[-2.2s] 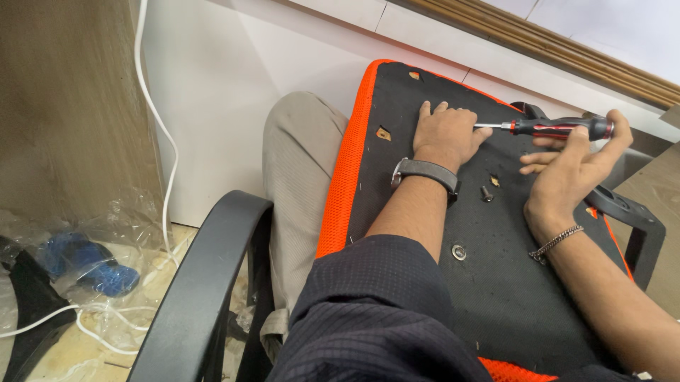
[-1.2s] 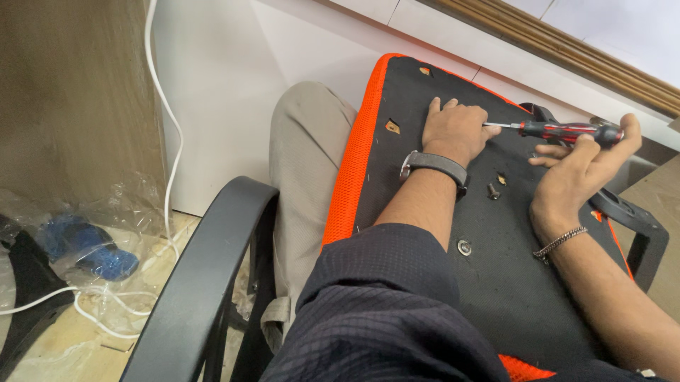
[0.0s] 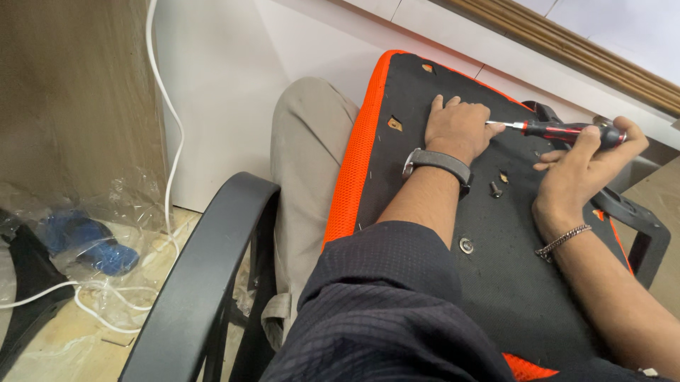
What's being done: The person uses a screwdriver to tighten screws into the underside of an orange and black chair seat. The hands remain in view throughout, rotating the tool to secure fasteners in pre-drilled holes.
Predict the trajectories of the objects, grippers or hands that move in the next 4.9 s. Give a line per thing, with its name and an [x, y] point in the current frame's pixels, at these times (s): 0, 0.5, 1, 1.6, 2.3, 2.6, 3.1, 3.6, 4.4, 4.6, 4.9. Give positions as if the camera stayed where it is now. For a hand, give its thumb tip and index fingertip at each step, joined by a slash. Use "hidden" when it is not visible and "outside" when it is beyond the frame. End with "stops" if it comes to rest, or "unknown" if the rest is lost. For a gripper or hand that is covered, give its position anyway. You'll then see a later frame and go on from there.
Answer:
left hand: [502, 128]/[483, 125] [499, 127]/[483, 127] [478, 130]/[482, 128] stops
right hand: [591, 139]/[614, 121] [597, 136]/[613, 122] [592, 138]/[626, 119] [594, 135]/[603, 132] [585, 144]/[609, 125] [590, 137]/[607, 121] [586, 131]/[611, 120] [584, 151]/[608, 123] [596, 137]/[617, 121] [597, 139]/[623, 116] [588, 147]/[613, 122]

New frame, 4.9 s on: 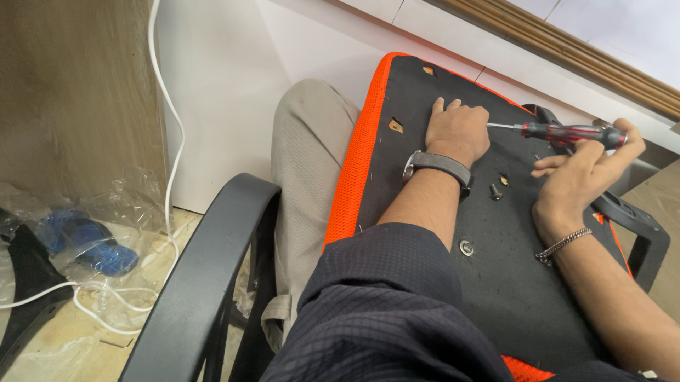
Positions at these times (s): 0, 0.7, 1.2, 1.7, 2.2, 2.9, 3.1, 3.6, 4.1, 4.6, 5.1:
red and black screwdriver: [558, 132] [559, 132] [558, 132] [553, 124] [553, 128] [557, 122] [560, 117] [560, 121] stops
right hand: [589, 149]/[614, 125] [593, 149]/[623, 123] [596, 143]/[623, 121] [588, 134]/[618, 114] [582, 123]/[602, 121] [587, 126]/[634, 111] [584, 126]/[635, 108] [583, 130]/[629, 113] [583, 133]/[621, 117] [585, 131]/[624, 115] [585, 126]/[620, 115]

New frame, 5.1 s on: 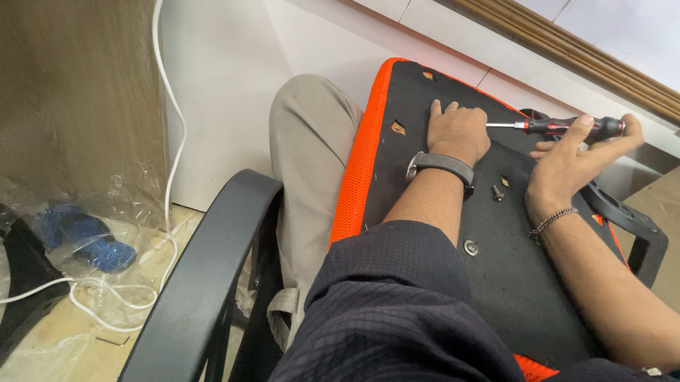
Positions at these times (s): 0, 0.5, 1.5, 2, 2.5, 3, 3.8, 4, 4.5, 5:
left hand: [480, 133]/[478, 132] [477, 135]/[475, 132] [488, 129]/[476, 133] [492, 127]/[477, 130] [472, 126]/[470, 129] [460, 120]/[466, 129] [465, 123]/[467, 127] [475, 128]/[466, 115] [483, 129]/[464, 100] [477, 132]/[472, 117]
right hand: [585, 128]/[619, 117] [586, 130]/[625, 113] [585, 131]/[619, 116] [593, 130]/[615, 117] [604, 124]/[617, 102] [601, 103]/[613, 98] [585, 134]/[620, 120] [587, 127]/[616, 121] [596, 117]/[620, 109] [586, 130]/[607, 121]

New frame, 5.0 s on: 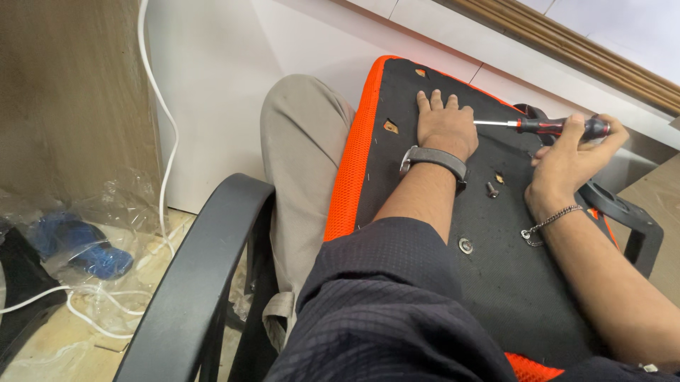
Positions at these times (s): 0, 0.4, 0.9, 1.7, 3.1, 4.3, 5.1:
red and black screwdriver: [545, 126] [543, 124] [549, 116] [549, 117] [548, 103] [545, 73] [545, 79]
right hand: [579, 124]/[600, 113] [582, 129]/[602, 111] [581, 128]/[619, 106] [579, 118]/[611, 109] [561, 112]/[611, 87] [566, 76]/[605, 42] [582, 57]/[587, 49]

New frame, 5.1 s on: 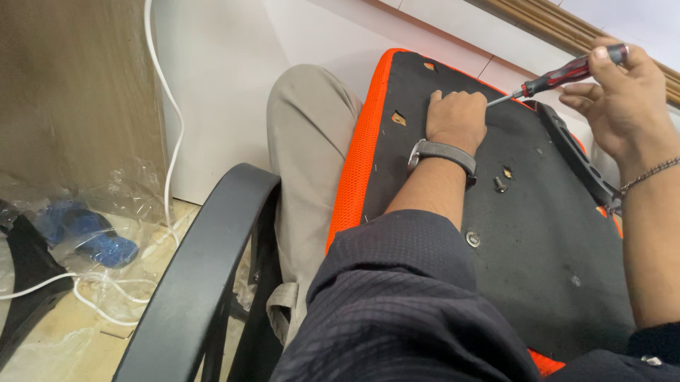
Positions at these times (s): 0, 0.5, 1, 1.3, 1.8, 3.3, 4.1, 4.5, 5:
right hand: [597, 56]/[602, 47] [603, 75]/[609, 41] [598, 54]/[604, 48] [600, 70]/[603, 40] [599, 70]/[613, 53] [605, 74]/[611, 48] [618, 56]/[622, 53] [613, 76]/[616, 47] [610, 73]/[617, 48]

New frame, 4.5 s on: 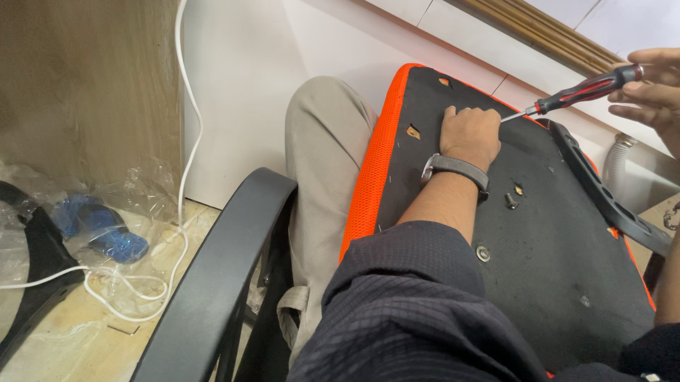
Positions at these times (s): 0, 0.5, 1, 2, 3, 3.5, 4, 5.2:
red and black screwdriver: [572, 95] [573, 101] [571, 97] [570, 102] [573, 99] [572, 97] [574, 98] [571, 132]
right hand: [628, 94]/[632, 66] [625, 90]/[633, 66] [629, 76]/[638, 64] [628, 89]/[629, 77] [612, 91]/[620, 70] [621, 93]/[621, 69] [556, 104]/[561, 94] [579, 131]/[557, 129]

